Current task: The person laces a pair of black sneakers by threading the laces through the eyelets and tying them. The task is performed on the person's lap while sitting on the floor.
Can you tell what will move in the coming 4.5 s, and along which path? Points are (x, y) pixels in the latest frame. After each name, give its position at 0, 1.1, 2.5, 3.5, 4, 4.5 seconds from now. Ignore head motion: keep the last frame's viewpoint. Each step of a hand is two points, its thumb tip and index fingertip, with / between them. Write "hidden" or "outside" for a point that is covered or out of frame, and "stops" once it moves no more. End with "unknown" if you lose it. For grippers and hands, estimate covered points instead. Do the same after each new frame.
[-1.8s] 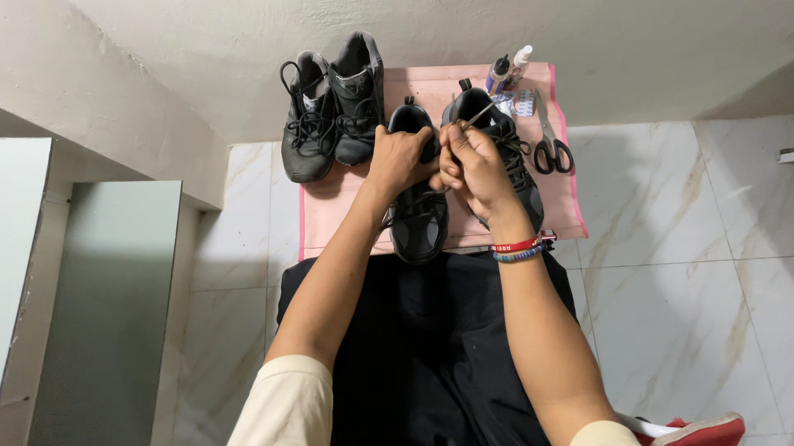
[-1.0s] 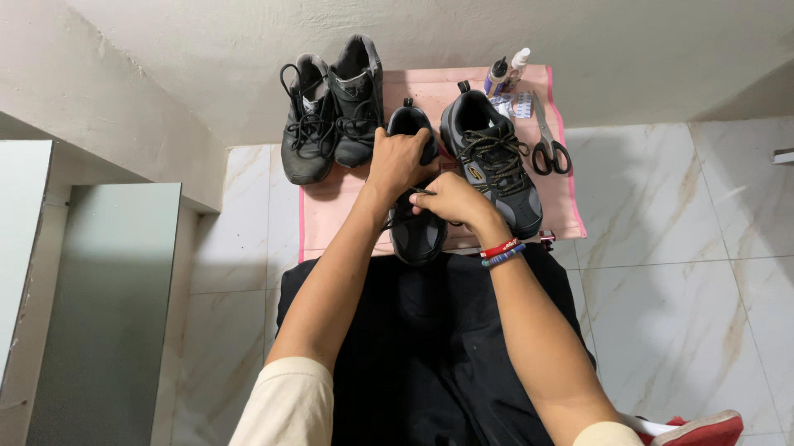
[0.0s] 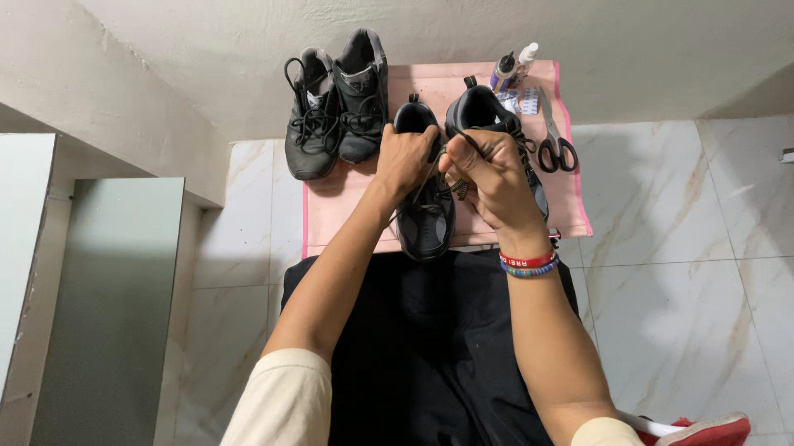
dark shoelace: (444, 159) (452, 116) (427, 156) (428, 161) (425, 163) (423, 150)
left hand: (431, 165)/(430, 141) (428, 132)/(433, 146) (425, 123)/(431, 136) (429, 171)/(426, 136) (431, 155)/(426, 145) (429, 153)/(426, 150)
right hand: (448, 138)/(441, 171) (497, 91)/(479, 115) (410, 164)/(417, 186) (422, 170)/(435, 192) (414, 163)/(421, 189) (413, 156)/(418, 185)

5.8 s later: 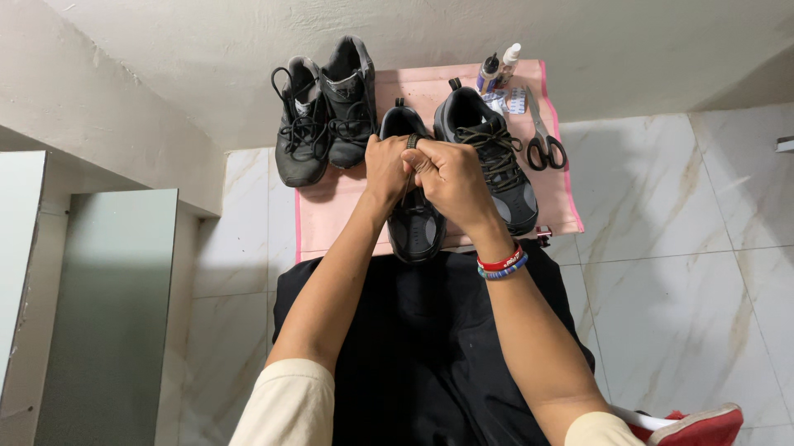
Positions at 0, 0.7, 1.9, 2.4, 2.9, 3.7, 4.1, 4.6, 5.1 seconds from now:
dark shoelace: (411, 149) (425, 178) (412, 171) (413, 159) (412, 165) (413, 162) (419, 171) (413, 204) (416, 205)
left hand: (424, 165)/(413, 160) (433, 168)/(418, 153) (418, 160)/(413, 151) (421, 158)/(415, 154) (416, 150)/(416, 149) (423, 159)/(416, 153) (384, 131)/(381, 114) (404, 221)/(404, 211) (409, 217)/(406, 209)
right hand: (401, 145)/(418, 181) (437, 190)/(435, 196) (405, 184)/(412, 191) (407, 168)/(415, 178) (403, 177)/(412, 183) (401, 169)/(414, 181) (421, 162)/(417, 160) (425, 216)/(420, 211) (428, 208)/(428, 208)

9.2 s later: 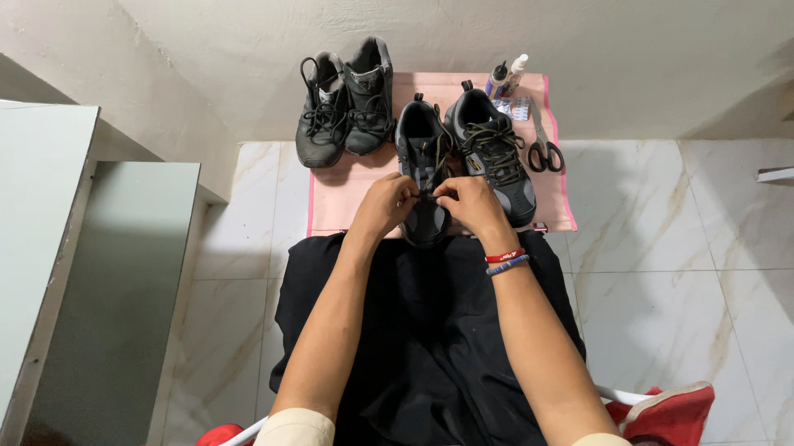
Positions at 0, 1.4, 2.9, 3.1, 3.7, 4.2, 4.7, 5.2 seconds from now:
left hand: (415, 203)/(416, 194) (433, 187)/(424, 183) (429, 188)/(423, 184) (430, 190)/(424, 186) (410, 175)/(412, 148) (419, 204)/(420, 195) (428, 200)/(428, 197) (425, 194)/(430, 190)

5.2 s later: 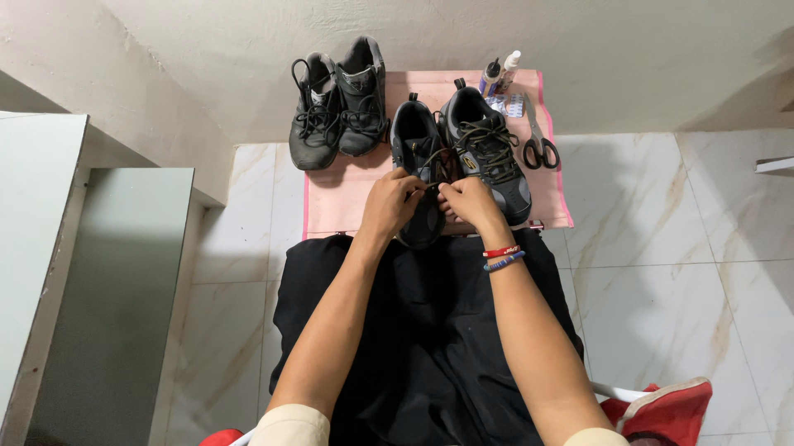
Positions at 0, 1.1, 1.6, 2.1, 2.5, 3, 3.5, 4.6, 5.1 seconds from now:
left hand: (421, 194)/(426, 190) (408, 196)/(411, 187) (420, 211)/(421, 201) (422, 202)/(414, 200) (423, 206)/(419, 200) (427, 201)/(425, 197) (424, 206)/(420, 202) (423, 199)/(418, 196) (416, 199)/(408, 193)
right hand: (441, 188)/(439, 201) (434, 205)/(434, 207) (438, 196)/(435, 198) (431, 196)/(434, 204) (432, 197)/(435, 208) (436, 188)/(437, 201) (429, 199)/(435, 207) stops

